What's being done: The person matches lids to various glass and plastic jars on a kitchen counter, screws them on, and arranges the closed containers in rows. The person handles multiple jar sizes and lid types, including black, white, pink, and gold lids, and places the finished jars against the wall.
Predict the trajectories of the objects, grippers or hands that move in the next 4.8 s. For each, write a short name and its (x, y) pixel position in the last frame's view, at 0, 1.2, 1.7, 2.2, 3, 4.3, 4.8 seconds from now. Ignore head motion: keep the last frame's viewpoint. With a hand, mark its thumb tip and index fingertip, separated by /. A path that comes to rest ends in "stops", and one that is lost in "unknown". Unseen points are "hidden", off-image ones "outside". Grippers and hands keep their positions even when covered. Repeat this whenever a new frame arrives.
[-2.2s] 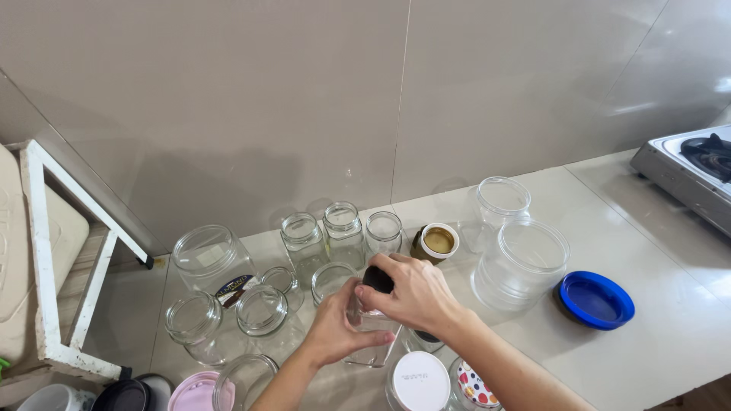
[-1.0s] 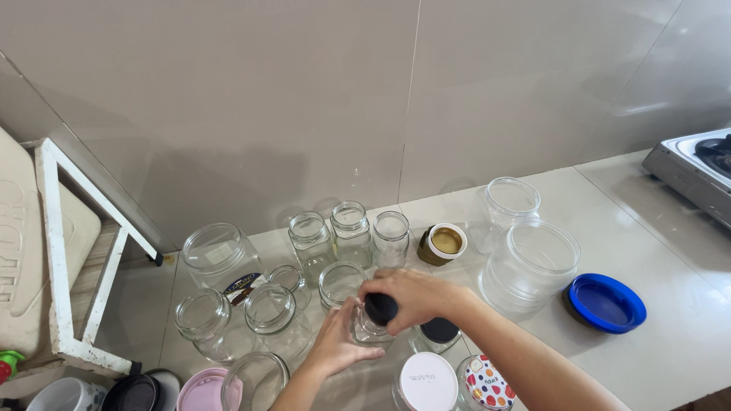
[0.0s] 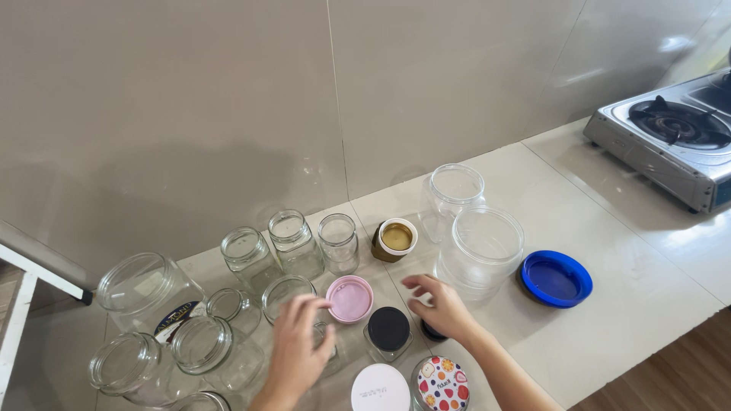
pink lid: (348, 299) (485, 323) (490, 340) stops
small square glass jar: (386, 339) (386, 327) (378, 330) (403, 313) (415, 314) (360, 289) (359, 292)
small black lid: (388, 328) (386, 314) (378, 315) (419, 285) (443, 305) (489, 333) (489, 333)
round glass jar: (379, 400) (379, 400) (379, 400) (379, 400) (379, 400) (379, 400) (364, 362)
white lid: (380, 390) (380, 390) (380, 390) (380, 390) (380, 390) (380, 390) (385, 342)
left hand: (331, 330)/(327, 305) (391, 343)/(380, 295) (396, 354)/(357, 294) (418, 345)/(404, 283) (414, 350)/(414, 276) (366, 315)/(353, 263) (374, 407)/(354, 303)
right hand: (414, 305)/(408, 286) (471, 343)/(472, 331) (374, 338)/(384, 298) (409, 304)/(407, 267) (451, 320)/(421, 292) outside/(383, 345) (384, 382)/(382, 309)

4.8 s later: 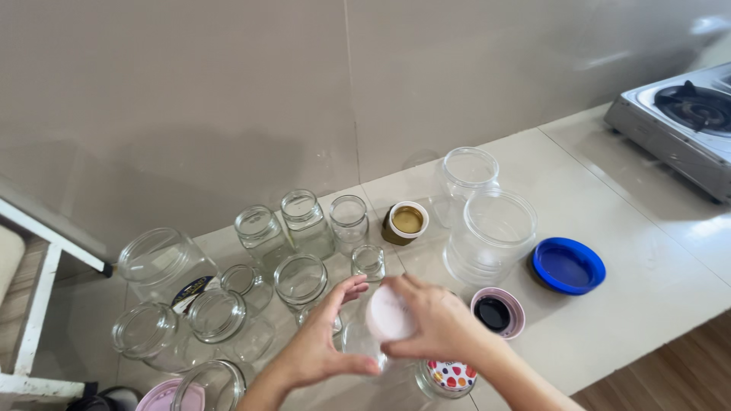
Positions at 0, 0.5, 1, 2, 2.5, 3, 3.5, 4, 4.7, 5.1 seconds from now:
round glass jar: (371, 333) (362, 305) (367, 302) (379, 352) (391, 330) (387, 336) stops
white lid: (392, 315) (377, 268) (385, 246) (410, 275) stops
round glass jar: (443, 381) (443, 381) (443, 381) (443, 381) (453, 360) (317, 287) (288, 346) (326, 371) (331, 377) (321, 375)
fruit-patterned lid: (451, 372) (451, 372) (451, 372) (451, 372) (453, 330) (339, 247) (287, 321) (444, 245) (433, 307) hidden
left hand: (379, 372)/(363, 277) (382, 332)/(358, 242) (384, 333)/(354, 252) (392, 391)/(363, 318) (410, 369)/(372, 302) (354, 335)/(256, 304) (331, 369)/(275, 289) (350, 407)/(307, 337) (352, 406)/(310, 350) (263, 372)/(240, 354)
right hand: (389, 351)/(389, 284) (396, 301)/(344, 249) (398, 279)/(361, 210) (440, 394)/(428, 326) (456, 370)/(434, 309) (319, 267)/(333, 218) (274, 350)/(258, 301) (434, 254)/(447, 226) (428, 327)/(429, 307) (408, 291)/(405, 274)

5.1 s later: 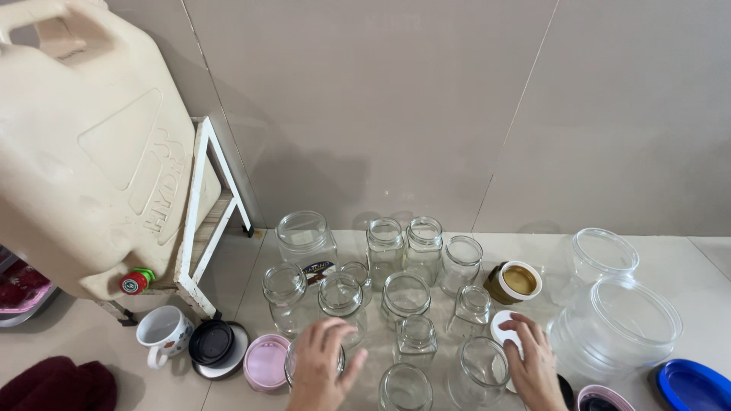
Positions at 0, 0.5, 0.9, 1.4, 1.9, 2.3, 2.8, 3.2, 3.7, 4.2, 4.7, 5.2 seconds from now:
gold lid with picture label: (222, 351) (222, 351) (222, 351) (222, 351) (222, 351) (222, 351) (222, 351) (236, 343) (275, 299) (279, 320) (297, 288) (311, 219)
wide black lid: (211, 340) (211, 340) (211, 340) (211, 340) (211, 340) (211, 340) (211, 340) (223, 336) (245, 298) (222, 314) (198, 361) (190, 368)
wide black lid: hidden hidden hidden hidden hidden hidden hidden hidden (248, 302) (233, 315) (227, 375) (234, 360)
left hand: (361, 356)/(348, 332) (346, 370)/(333, 344) (380, 286)/(369, 263) (382, 290)/(374, 283) (381, 278)/(375, 266) (319, 329)/(311, 309) (308, 358)/(298, 338) (237, 367)/(242, 346) (266, 334)/(260, 330) (242, 344)/(245, 339) (252, 398)/(252, 385) (287, 270)/(257, 243)
right hand: (503, 344)/(504, 326) (460, 372)/(471, 351) (396, 279)/(388, 249) (378, 271)/(366, 229) (443, 313)/(448, 283) (470, 378)/(478, 339) (471, 368)/(482, 333) (476, 367)/(490, 336) (373, 327)/(380, 289) (281, 304)/(286, 284) (304, 277)/(299, 264) (303, 238)/(316, 188)

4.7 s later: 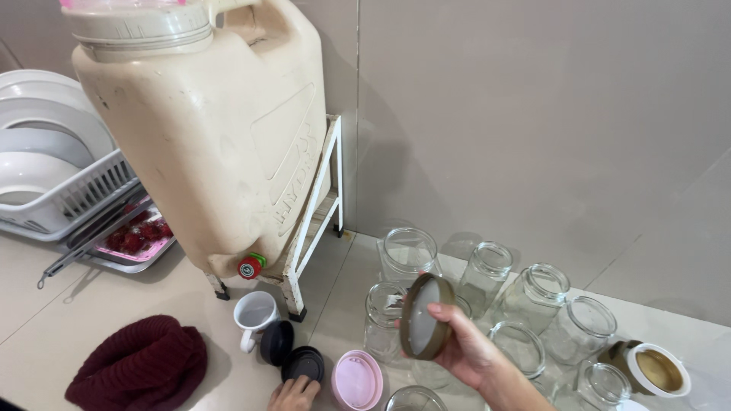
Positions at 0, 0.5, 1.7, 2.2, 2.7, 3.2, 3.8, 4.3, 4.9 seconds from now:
gold lid with picture label: (426, 316) (438, 240) (458, 190) (470, 201) (477, 201) (469, 208) (441, 213) (408, 220) (410, 214)
wide black lid: (276, 342) (278, 360) stops
wide black lid: (303, 366) (331, 367) stops
square plastic jar with label: (409, 260) (409, 260) (411, 221) (411, 212) (413, 210) (410, 217) (403, 224) (406, 250) (404, 244)
left hand: (317, 395)/(318, 381) (388, 281)/(360, 244) (424, 256)/(418, 154) (434, 262)/(434, 157) (432, 260)/(432, 156) (430, 267)/(429, 168) (411, 269)/(405, 183) (404, 268)/(376, 216) (396, 257)/(380, 213)
right hand: (433, 306)/(417, 285) (421, 257)/(441, 206) (455, 235)/(434, 157) (464, 206)/(472, 158) (480, 198)/(472, 155) (450, 219)/(456, 168) (422, 235)/(433, 177) (413, 244)/(416, 207) (411, 246)/(414, 212)

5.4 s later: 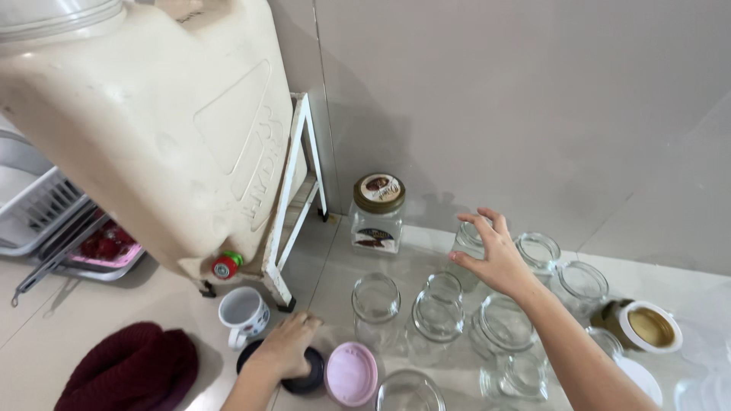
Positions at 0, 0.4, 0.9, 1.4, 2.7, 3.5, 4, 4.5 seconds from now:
large ribbed plastic jar: hidden outside outside outside outside outside outside (716, 309)
left hand: (306, 361)/(321, 318) outside/(334, 336) (335, 363)/(319, 310) (587, 361)/(595, 320) outside/(713, 344) outside/(715, 356) outside/(713, 319) (605, 269)/(590, 249)
right hand: (451, 257)/(460, 216) (472, 303)/(483, 258) (581, 343)/(592, 308) outside outside outside outside outside

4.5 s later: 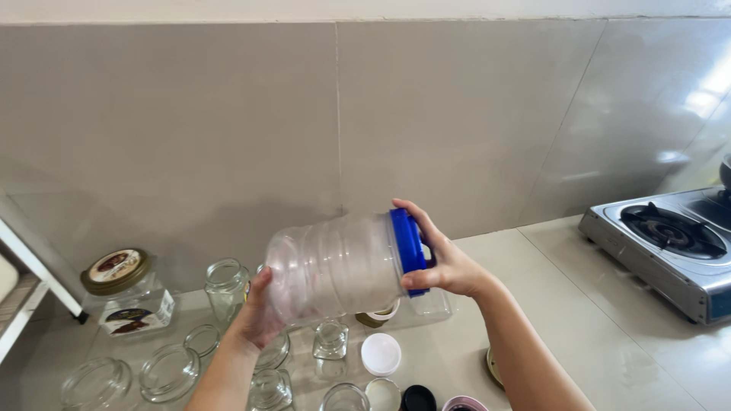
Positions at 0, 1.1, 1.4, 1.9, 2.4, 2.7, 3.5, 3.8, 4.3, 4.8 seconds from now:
gold lid with picture label: (115, 269) (115, 269) (115, 269) (115, 269) (115, 269) (115, 269) (115, 269) (146, 279) (16, 235) (62, 207)
square plastic jar with label: (132, 301) (132, 301) (132, 301) (132, 301) (132, 301) (132, 301) (132, 301) (155, 314) (36, 271) (73, 251)
blue lid with handle: (409, 251) (237, 280) (245, 280) (278, 291) (231, 271) (234, 278) (165, 198) (166, 215) (142, 275) (138, 291)
large ribbed plastic jar: (337, 269) (172, 319) (166, 317) (168, 317) (127, 311) (120, 315) (40, 221) (74, 236) (100, 288) (109, 314)
left hand: (267, 270)/(300, 253) (97, 305)/(187, 303) (95, 301)/(186, 295) (101, 358)/(126, 273) (71, 346)/(129, 283) (70, 355)/(101, 285) (71, 263)/(112, 245) (179, 292)/(132, 270) (72, 257)/outside (102, 228)/(31, 190)
right hand: (403, 284)/(395, 200) (262, 329)/(239, 226) (265, 326)/(250, 224) (296, 256)/(288, 247) (268, 295)/(262, 226) (244, 262)/(257, 228) (154, 222)/(189, 148) (164, 257)/(180, 183) (141, 313)/(149, 249) (152, 335)/(181, 258)

